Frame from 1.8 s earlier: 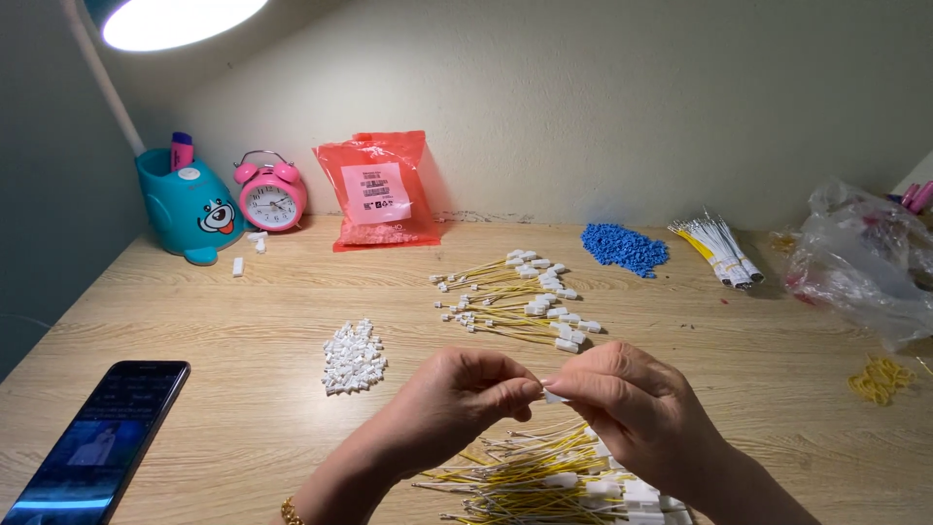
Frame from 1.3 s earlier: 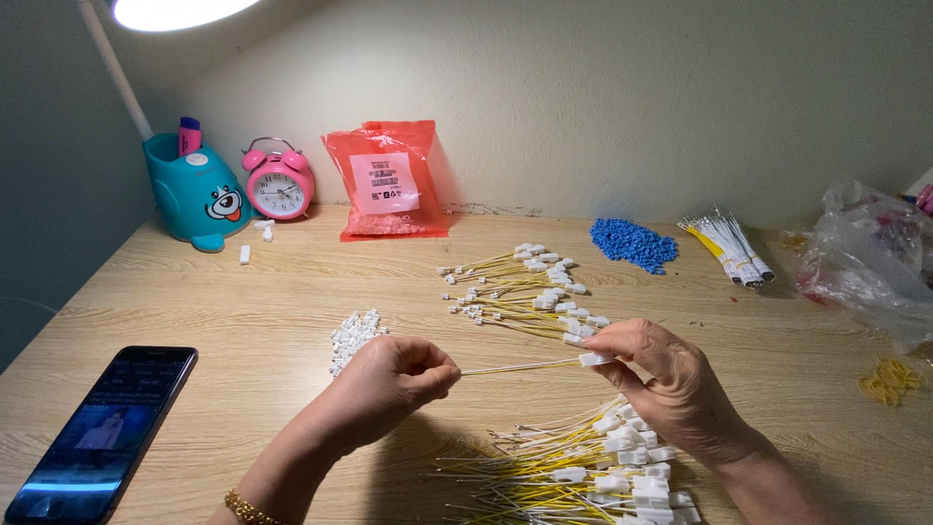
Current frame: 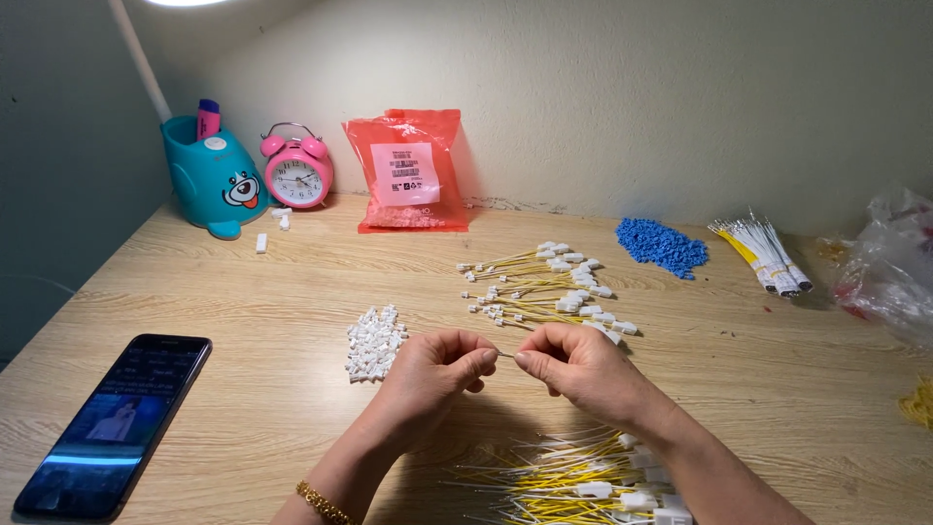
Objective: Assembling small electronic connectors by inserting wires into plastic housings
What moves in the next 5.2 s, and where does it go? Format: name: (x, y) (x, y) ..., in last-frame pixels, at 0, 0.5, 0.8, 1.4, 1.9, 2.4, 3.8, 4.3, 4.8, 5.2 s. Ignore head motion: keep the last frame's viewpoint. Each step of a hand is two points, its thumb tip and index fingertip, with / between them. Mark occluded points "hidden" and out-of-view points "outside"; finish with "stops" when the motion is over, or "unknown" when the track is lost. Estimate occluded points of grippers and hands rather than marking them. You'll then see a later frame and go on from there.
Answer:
yellow and white wire pair with white plug: (509, 354) (514, 358) (516, 357) (512, 356) (514, 358) (515, 355) (507, 350) (510, 352) (528, 354) (540, 351)
left hand: (494, 356)/(497, 361) (504, 363)/(504, 364) (504, 358)/(503, 359) (501, 358)/(503, 364) (501, 355)/(501, 361) (502, 354)/(504, 364) (492, 350)/(497, 361) (497, 351)/(502, 365) (422, 310)/(427, 297) (408, 352)/(400, 351)
right hand: (518, 359)/(519, 368) (520, 361)/(523, 371) (520, 356)/(523, 371) (518, 358)/(518, 370) (518, 357)/(523, 371) (522, 354)/(528, 372) (517, 348)/(518, 361) (518, 352)/(522, 367) (543, 357)/(536, 359) (551, 353)/(553, 365)

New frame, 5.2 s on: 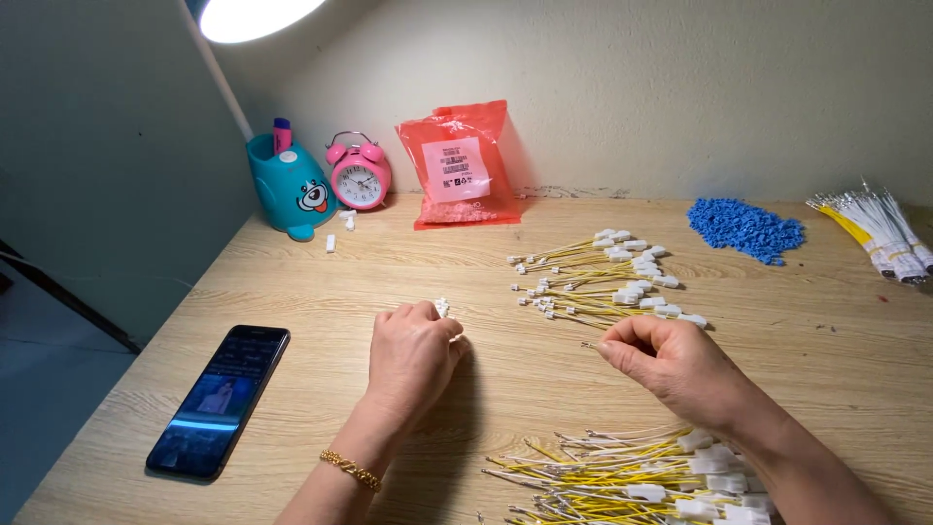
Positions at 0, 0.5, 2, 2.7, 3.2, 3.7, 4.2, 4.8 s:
yellow and white wire pair with white plug: (592, 346) (593, 345) (591, 361) (593, 366) (591, 369) (584, 362) (584, 356) (581, 353)
left hand: (461, 344)/(453, 343) (502, 342)/(509, 346) (571, 363)/(577, 362) (571, 367)/(580, 368) (575, 367)/(582, 370) (571, 355)/(576, 362) stops
right hand: (603, 348)/(606, 361) (605, 346)/(610, 362) (602, 358)/(614, 377) (602, 363)/(614, 372) (603, 365)/(620, 378) (591, 364)/(598, 374) (589, 358)/(597, 373) (587, 353)/(591, 364)

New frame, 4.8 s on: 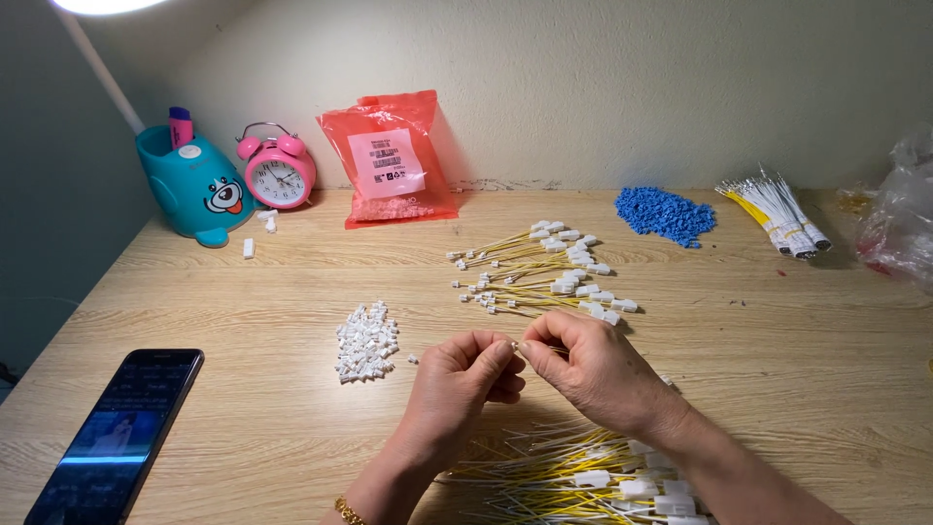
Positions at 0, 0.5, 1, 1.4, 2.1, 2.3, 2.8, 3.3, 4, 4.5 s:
yellow and white wire pair with white plug: (522, 346) (515, 344) (538, 315) (550, 325) hidden hidden hidden hidden hidden hidden
small white connector housing: (513, 344) (509, 344) (488, 316) hidden hidden hidden hidden hidden hidden hidden
yellow and white wire pair with white plug: hidden hidden hidden (610, 409) (573, 309) (588, 325) (559, 373) (561, 383) (527, 358) (518, 349)
left hand: (510, 344)/(513, 360) (503, 343)/(507, 355) (492, 333)/(479, 311) (501, 345)/(500, 321) (548, 359)/(543, 320) (571, 371)/(554, 317) (550, 381)/(551, 397) (552, 386)/(551, 406) (501, 367)/(502, 372) (488, 327)/(497, 337)
right hand: (527, 347)/(531, 357) (517, 344)/(523, 359) (545, 320)/(527, 303) (656, 400)/(639, 397) (653, 334)/(644, 312) (621, 353)/(620, 318) (586, 384)/(569, 327) (569, 405)/(553, 340) (547, 354)/(539, 351) (528, 353)/(528, 360)

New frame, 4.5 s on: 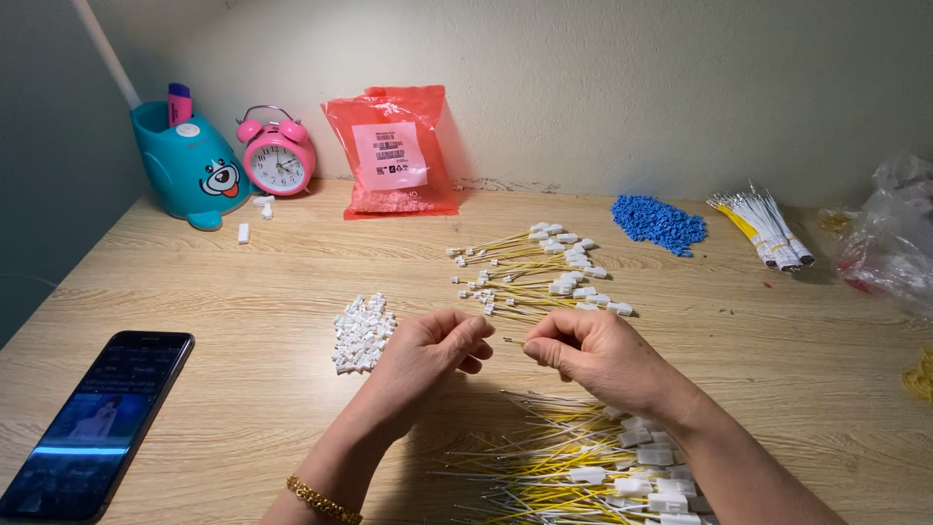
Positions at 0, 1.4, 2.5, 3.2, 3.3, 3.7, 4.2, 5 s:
left hand: (488, 320)/(496, 331) (515, 348)/(514, 353) (509, 348)/(507, 360) (506, 341)/(507, 357) (508, 341)/(509, 356) (513, 345)/(512, 358) (506, 347)/(508, 358) (507, 342)/(507, 352)

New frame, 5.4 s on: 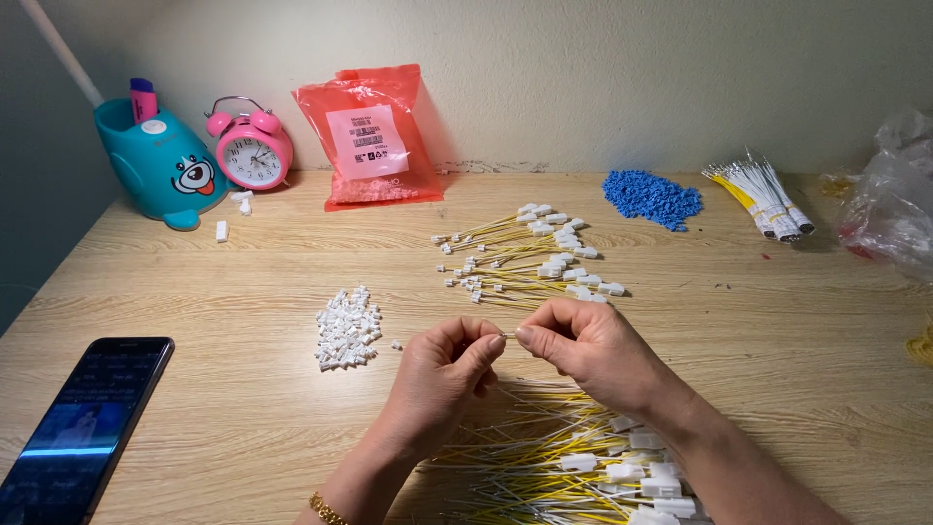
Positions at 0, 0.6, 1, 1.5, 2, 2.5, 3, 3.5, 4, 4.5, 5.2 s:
yellow and white wire pair with white plug: (512, 335) (511, 335) (512, 333) (508, 336) (508, 340) (512, 336) (506, 339) (520, 295) (516, 303) (512, 310) (518, 340)
left hand: (501, 340)/(500, 348) (498, 340)/(500, 340) (501, 338)/(503, 338) (496, 334)/(494, 351) (497, 334)/(492, 350) (498, 334)/(501, 338) (492, 332)/(490, 345) (411, 314)/(408, 291) (379, 138)/(381, 134) (499, 325)/(502, 312) (500, 348)/(500, 315)
right hand: (519, 334)/(525, 348) (518, 334)/(524, 348) (521, 332)/(524, 348) (514, 341)/(513, 344) (513, 348)/(516, 354) (520, 340)/(521, 353) (513, 339)/(512, 348) (534, 298)/(539, 314) (521, 106)/(529, 128) (523, 311)/(521, 319) (525, 341)/(526, 353)

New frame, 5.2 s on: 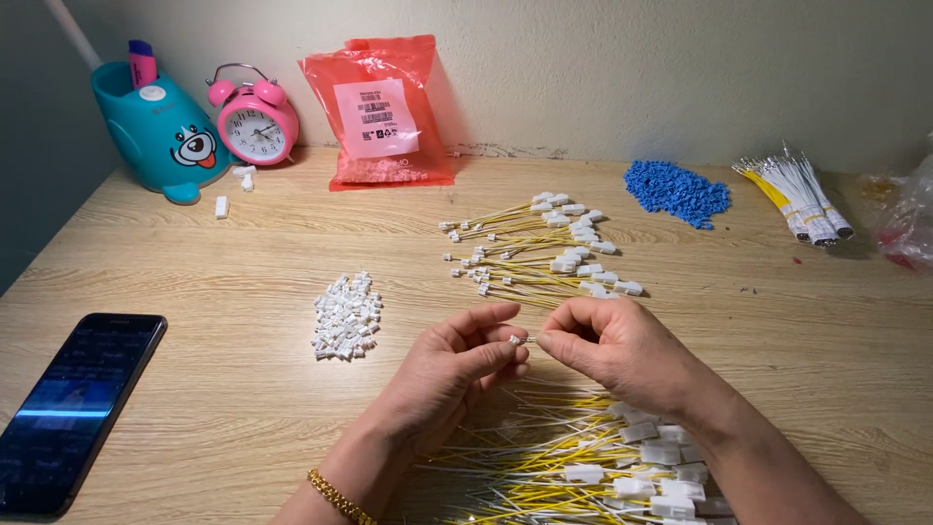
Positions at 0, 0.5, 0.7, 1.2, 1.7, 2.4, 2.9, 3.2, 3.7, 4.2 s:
right hand: (540, 341)/(541, 354) (550, 350)/(557, 364) (549, 353)/(555, 369) (547, 354)/(556, 372) (548, 349)/(557, 366) (548, 347)/(559, 364) (548, 352)/(556, 365) (541, 350)/(549, 363) (540, 341)/(546, 354) (538, 340)/(540, 347)

